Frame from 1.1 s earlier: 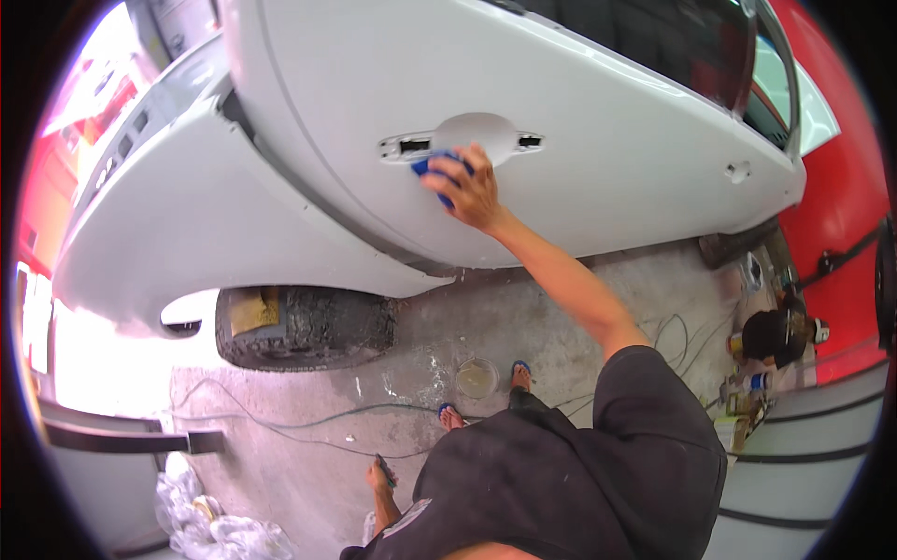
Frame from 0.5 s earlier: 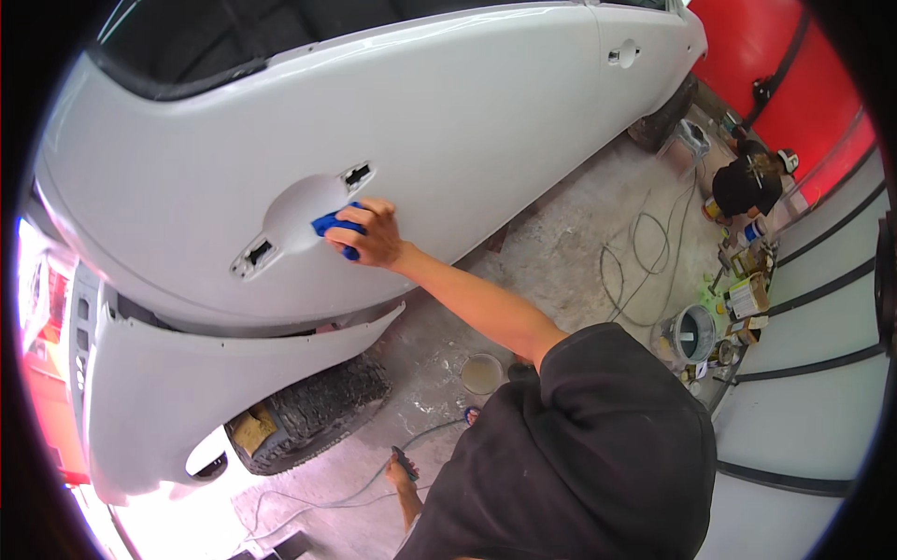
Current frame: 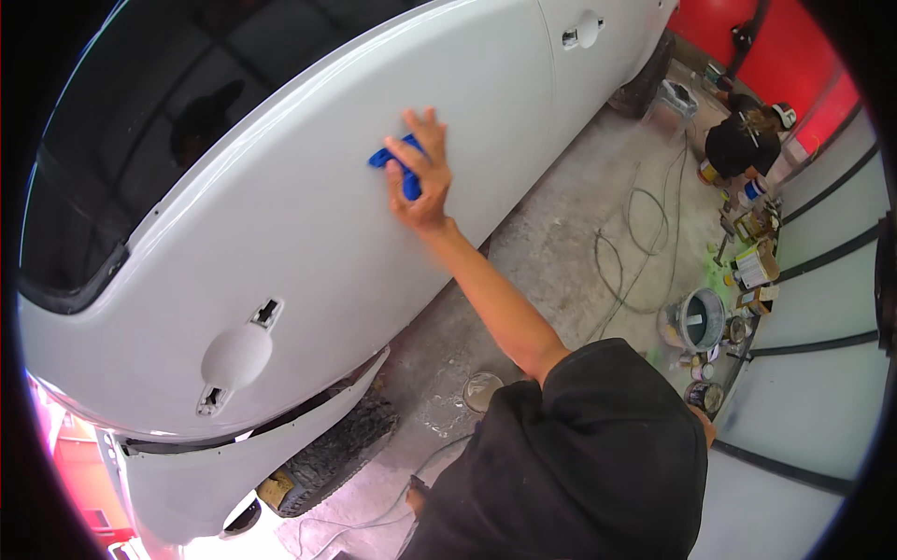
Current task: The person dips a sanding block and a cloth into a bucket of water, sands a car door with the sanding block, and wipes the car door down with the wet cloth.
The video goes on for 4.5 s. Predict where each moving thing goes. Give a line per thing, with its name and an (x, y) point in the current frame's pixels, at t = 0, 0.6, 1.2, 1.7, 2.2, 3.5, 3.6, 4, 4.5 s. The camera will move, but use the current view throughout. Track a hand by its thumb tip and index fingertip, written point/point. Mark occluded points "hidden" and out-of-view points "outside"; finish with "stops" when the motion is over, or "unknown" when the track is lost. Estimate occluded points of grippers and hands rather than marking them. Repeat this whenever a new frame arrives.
blue cloth: (401, 161) (554, 44) (174, 266) (380, 67) (523, 4) (83, 366) (104, 375) (214, 391) (336, 376)
dark sanding block: (421, 484) (426, 476) (411, 441) (419, 435) (429, 415) (434, 470) (439, 476) (432, 473) (443, 483)
right hand: (393, 161)/(388, 143) (544, 36)/(558, 32) (180, 322)/(164, 282) (371, 70)/(368, 56) (514, 5)/outside (101, 369)/(87, 376) (123, 379)/(111, 392) (236, 410)/(236, 408) (346, 383)/(337, 381)

